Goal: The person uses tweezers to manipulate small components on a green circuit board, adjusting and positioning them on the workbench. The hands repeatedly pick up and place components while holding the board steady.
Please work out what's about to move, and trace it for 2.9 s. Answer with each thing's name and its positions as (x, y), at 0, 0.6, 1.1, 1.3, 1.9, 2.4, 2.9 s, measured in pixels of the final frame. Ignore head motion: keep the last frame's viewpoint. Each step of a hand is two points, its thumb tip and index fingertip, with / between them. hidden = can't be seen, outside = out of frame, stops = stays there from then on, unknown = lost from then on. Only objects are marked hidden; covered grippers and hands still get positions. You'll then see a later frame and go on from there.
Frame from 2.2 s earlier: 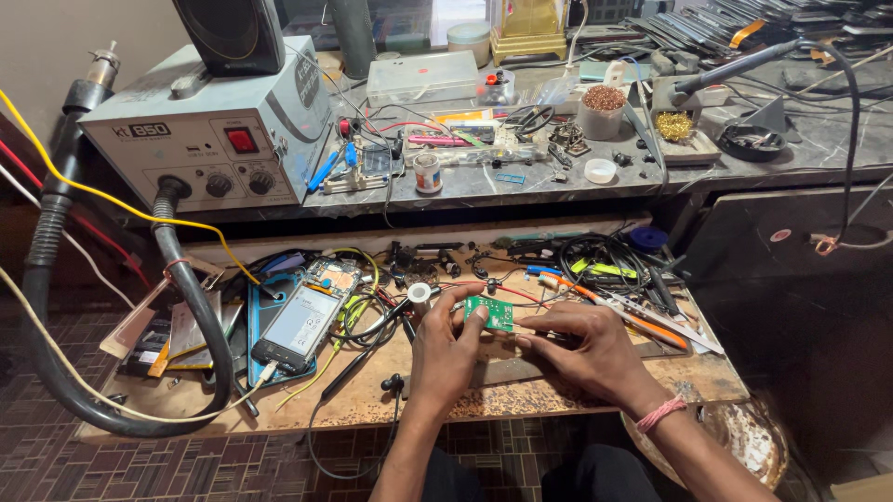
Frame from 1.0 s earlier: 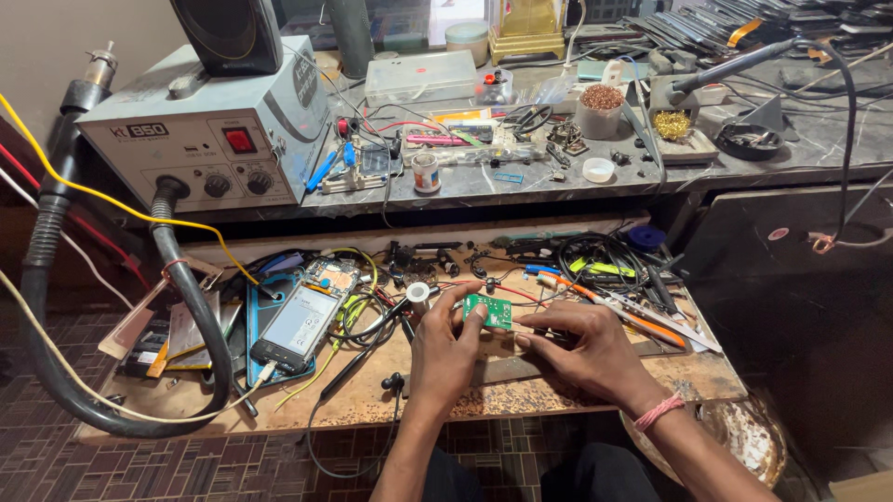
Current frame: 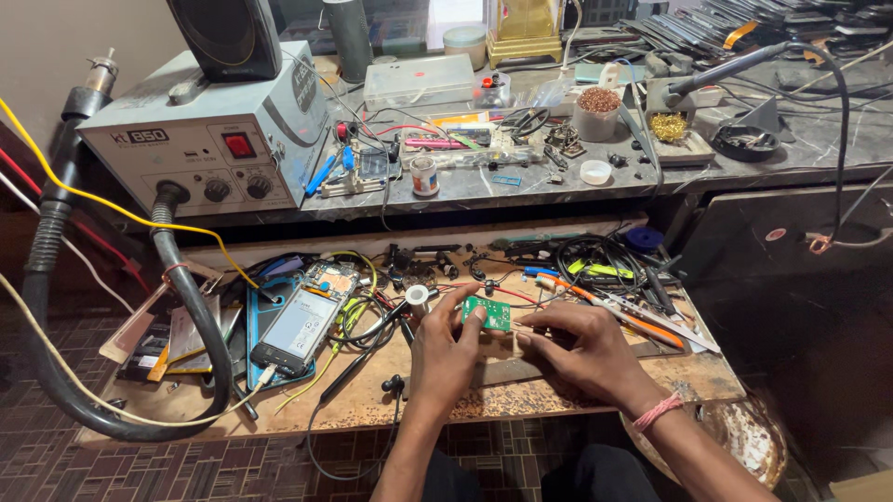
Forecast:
right hand: (526, 339)/(523, 322) (522, 343)/(521, 323) (524, 344)/(519, 326) (523, 342)/(519, 328) (522, 341)/(519, 325) (530, 318)/(530, 300) (527, 326)/(524, 308)

